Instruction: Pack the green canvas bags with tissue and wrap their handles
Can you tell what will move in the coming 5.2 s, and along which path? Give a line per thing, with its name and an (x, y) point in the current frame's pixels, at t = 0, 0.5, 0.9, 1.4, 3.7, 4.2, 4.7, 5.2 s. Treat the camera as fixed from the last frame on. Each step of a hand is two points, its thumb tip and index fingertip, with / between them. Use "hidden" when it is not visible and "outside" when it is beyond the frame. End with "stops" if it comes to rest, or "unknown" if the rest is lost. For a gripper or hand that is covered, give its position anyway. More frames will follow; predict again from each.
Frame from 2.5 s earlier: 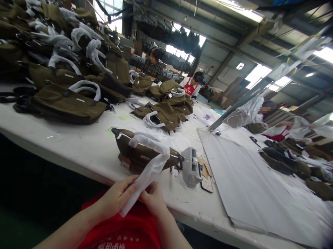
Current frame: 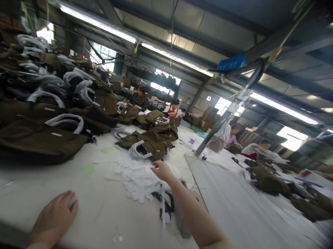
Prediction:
olive green canvas bag: (147, 145) (146, 145) (149, 147) (97, 244) (127, 237) (124, 223) (116, 226) (113, 237)
black shoulder strap: hidden hidden hidden hidden hidden (135, 170) (96, 162) (105, 160)
left hand: (75, 201)/(75, 194) (71, 201)/(73, 194) (73, 198)/(75, 195) (92, 199)/(105, 193) unknown
right hand: (152, 168)/(153, 165) (133, 152)/(136, 151) (161, 125)/(161, 128) (137, 157)/(141, 165) (158, 228)/(149, 222) (164, 214)/(158, 213) (158, 214)/(152, 214) (147, 202)/(140, 205)

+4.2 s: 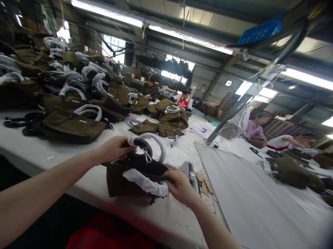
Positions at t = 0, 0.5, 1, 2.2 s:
olive green canvas bag: (134, 181) (130, 182) (127, 183) (122, 187)
black shoulder strap: (143, 146) (113, 139) (119, 138) (117, 144)
left hand: (137, 148)/(135, 151) (115, 139)/(111, 145) (119, 138)/(115, 144) (113, 135)/(114, 144)
right hand: (167, 182)/(162, 180) (162, 180)/(157, 179) (151, 167)/(146, 170) (119, 137)/(123, 145)

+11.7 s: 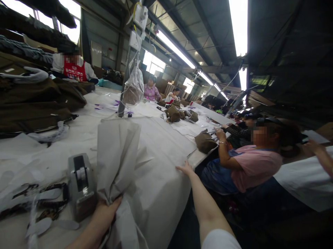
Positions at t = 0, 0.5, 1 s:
white tissue paper sheet: (160, 166) (159, 171) (154, 194)
right hand: (178, 167)/(185, 163) (177, 165)/(185, 159) (161, 173)/(163, 168)

